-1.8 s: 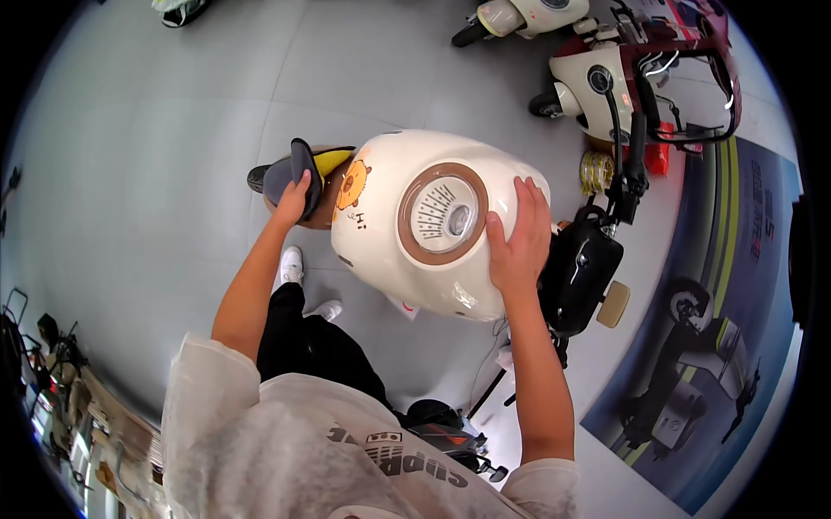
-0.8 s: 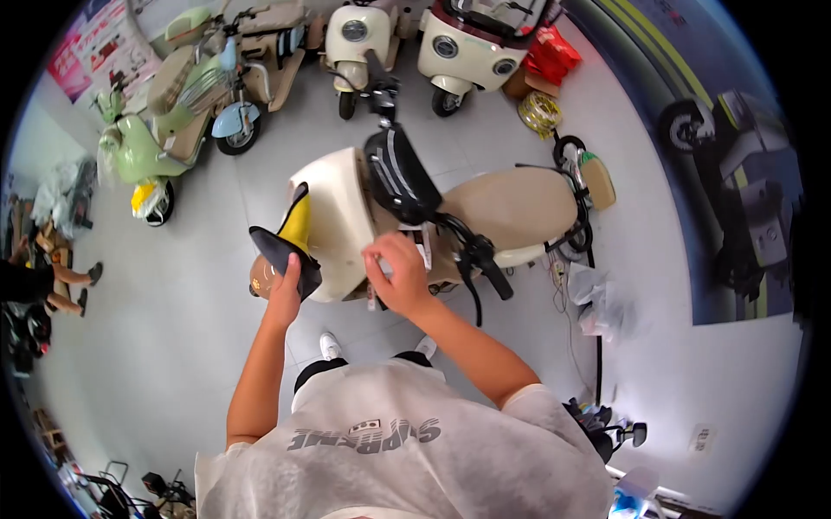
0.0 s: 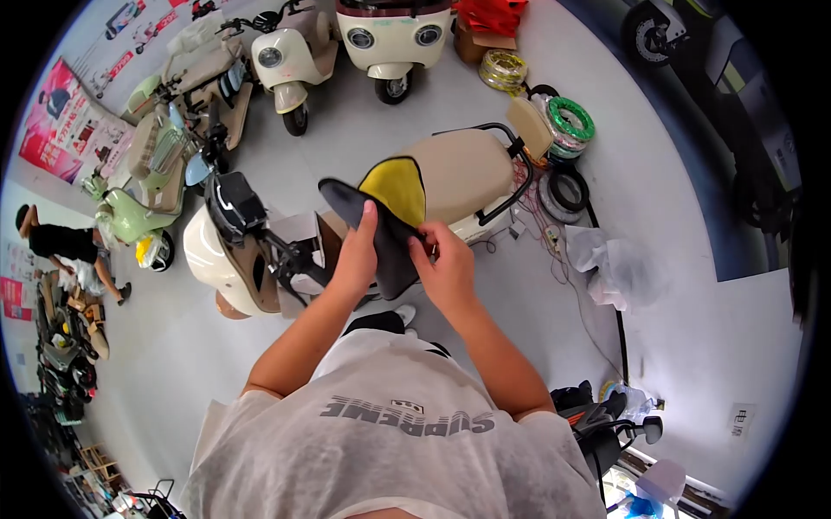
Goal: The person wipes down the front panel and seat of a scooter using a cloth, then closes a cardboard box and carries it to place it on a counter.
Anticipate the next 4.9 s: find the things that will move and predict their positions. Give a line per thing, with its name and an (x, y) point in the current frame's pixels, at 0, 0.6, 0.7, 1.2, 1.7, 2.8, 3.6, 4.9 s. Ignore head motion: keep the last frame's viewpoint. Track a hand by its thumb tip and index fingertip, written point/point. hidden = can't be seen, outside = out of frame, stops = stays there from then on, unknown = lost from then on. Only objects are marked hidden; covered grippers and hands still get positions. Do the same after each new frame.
grey and yellow cleaning cloth: (386, 218) (380, 192) (398, 205) (392, 209) (390, 203) (471, 162) (397, 217) (447, 161)
left hand: (366, 201)/(392, 209) (393, 180)/(355, 186) (409, 195)/(370, 196) (410, 198)/(366, 184) (411, 198)/(373, 174) (510, 168)/(497, 139) (418, 231)/(389, 199) (472, 152)/(448, 126)
right hand: (413, 241)/(423, 233) (431, 184)/(436, 183) (440, 194)/(444, 191) (535, 129)/(543, 113) (528, 125)/(537, 119) stops

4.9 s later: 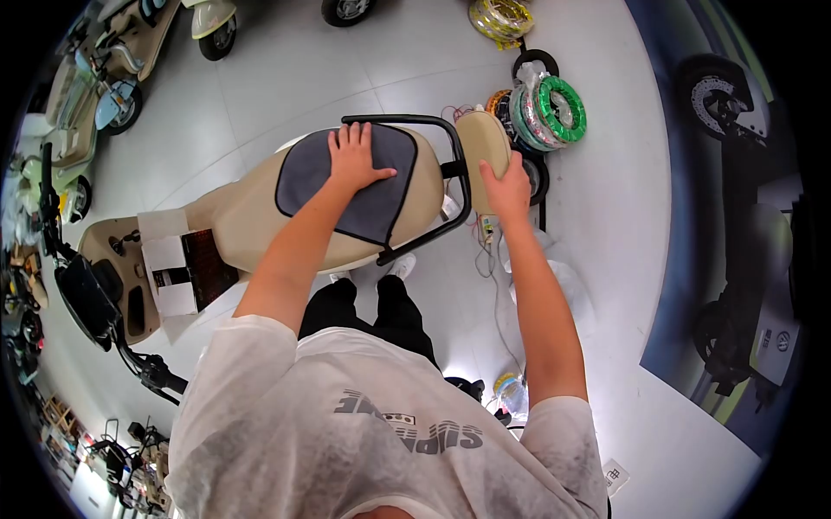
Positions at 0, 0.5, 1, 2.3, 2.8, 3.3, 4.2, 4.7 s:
grey and yellow cleaning cloth: (348, 182) (369, 223) (275, 260) (342, 240) (366, 288) (414, 238) (412, 235) (414, 216)
left hand: (390, 172)/(366, 123) (413, 245)/(411, 196) (300, 267)/(250, 235) (300, 237)/(303, 256) (340, 288)/(346, 298) (388, 244)/(387, 252) (403, 286)/(399, 261) (191, 376)/(153, 377)
right hand: (483, 164)/(505, 159) (485, 170)/(508, 166) (484, 171)/(508, 166) (387, 227)/(391, 217) (421, 297)/(421, 291) (445, 217)/(448, 212) (396, 228)/(394, 236) (430, 201)/(434, 210)

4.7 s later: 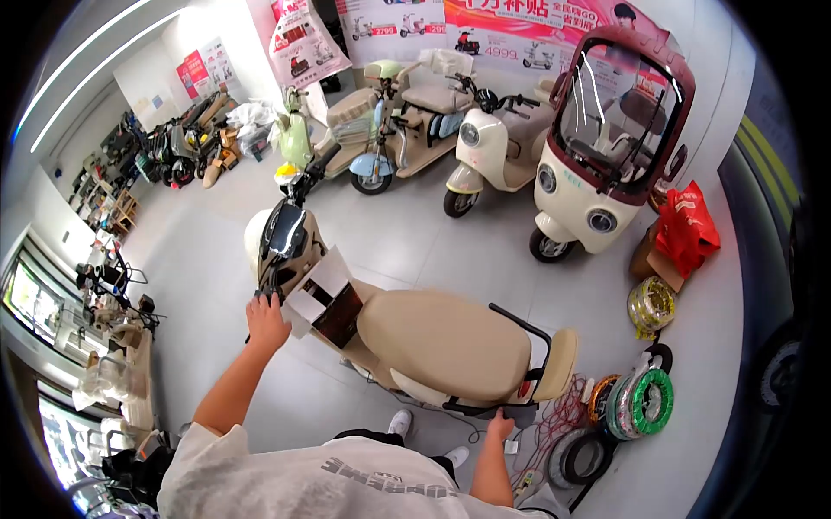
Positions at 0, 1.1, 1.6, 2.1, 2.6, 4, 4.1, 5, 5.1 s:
grey and yellow cleaning cloth: (483, 409) (517, 410) (498, 425) (564, 398) (556, 373) (553, 353) (552, 352) (577, 365) (574, 370)
left hand: (287, 323)/(273, 294) (283, 324)/(281, 330) (279, 322)/(276, 329) (278, 319)/(274, 328) (279, 321)/(275, 331) (281, 324)/(276, 328) (281, 325)/(271, 327) (492, 353)/(456, 342) (491, 355)/(460, 344)
right hand: (502, 406)/(499, 416) (521, 404)/(531, 406) (478, 406)/(475, 413) (560, 404)/(555, 406) (540, 383)/(549, 385) (553, 345)/(570, 333) (552, 347)/(562, 340) (585, 353)/(580, 351) (583, 357)/(578, 355)

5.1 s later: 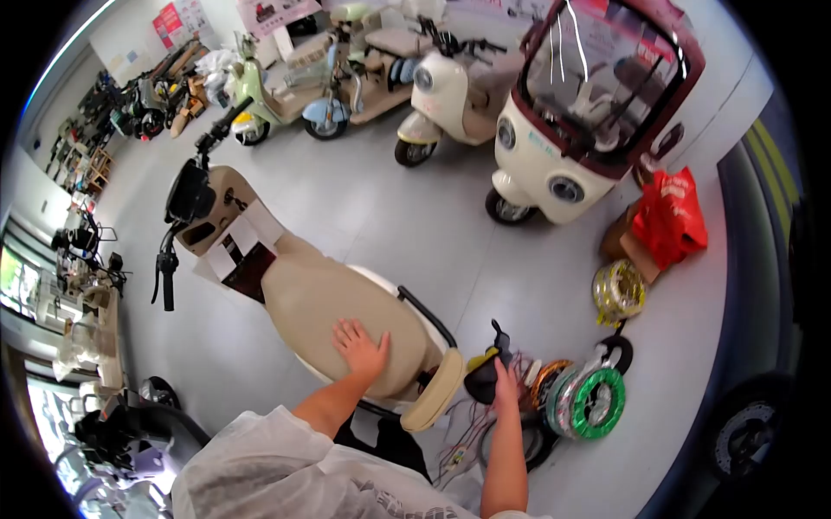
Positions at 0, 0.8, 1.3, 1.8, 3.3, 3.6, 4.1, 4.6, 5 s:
grey and yellow cleaning cloth: (486, 368) (431, 314) (410, 299) (456, 353) (446, 360) (450, 378) (412, 407) (348, 399) (336, 400)
right hand: (497, 357)/(496, 351) (425, 319)/(431, 302) (406, 306)/(411, 288) (462, 356)/(446, 360) (435, 354)/(445, 348) (441, 377)/(452, 376) (401, 403)/(410, 403) (363, 386)/(355, 377) (338, 388)/(332, 384)

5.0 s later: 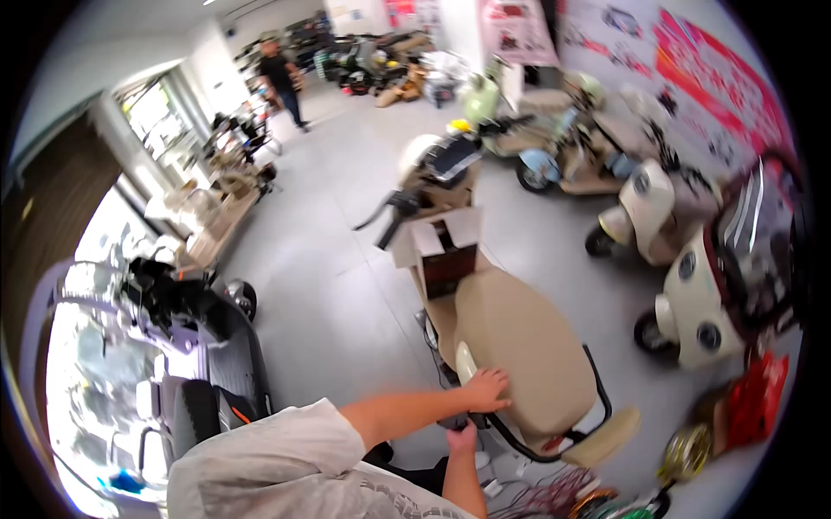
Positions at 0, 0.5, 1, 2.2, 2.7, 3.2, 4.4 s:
grey and yellow cleaning cloth: (456, 420) (378, 369) (282, 287) (231, 193) (223, 154) (240, 139) (259, 91)
left hand: (507, 401)/(510, 377) (264, 381)/(265, 382) (236, 345)/(242, 348) (210, 203)/(211, 204) (227, 154)/(224, 155) (231, 138)/(231, 138) (268, 92)/(269, 91)
right hand: (466, 412)/(463, 405) (384, 365)/(379, 361) (294, 272)/(287, 277) (240, 178)/(231, 183) (235, 147)/(226, 154) (254, 138)/(247, 144) (287, 55)/(288, 53)

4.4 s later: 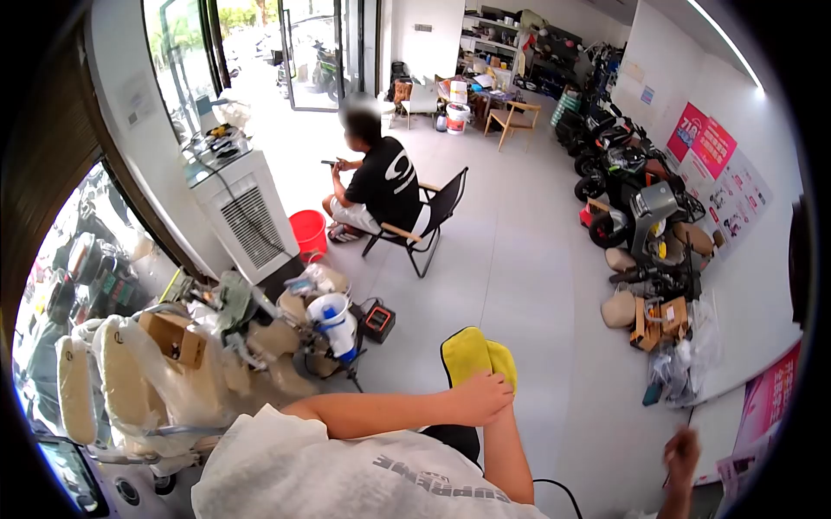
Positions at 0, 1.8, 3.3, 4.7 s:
grey and yellow cleaning cloth: (476, 359) (470, 86) (328, 56) (259, 55)
left hand: (496, 412)/(503, 400) (433, 138)/(432, 138) (287, 83)/(286, 82) (224, 94)/(225, 94)
right hand: (682, 438)/(692, 405) (465, 84)/(461, 84) (328, 54)/(324, 54) (261, 53)/(259, 54)

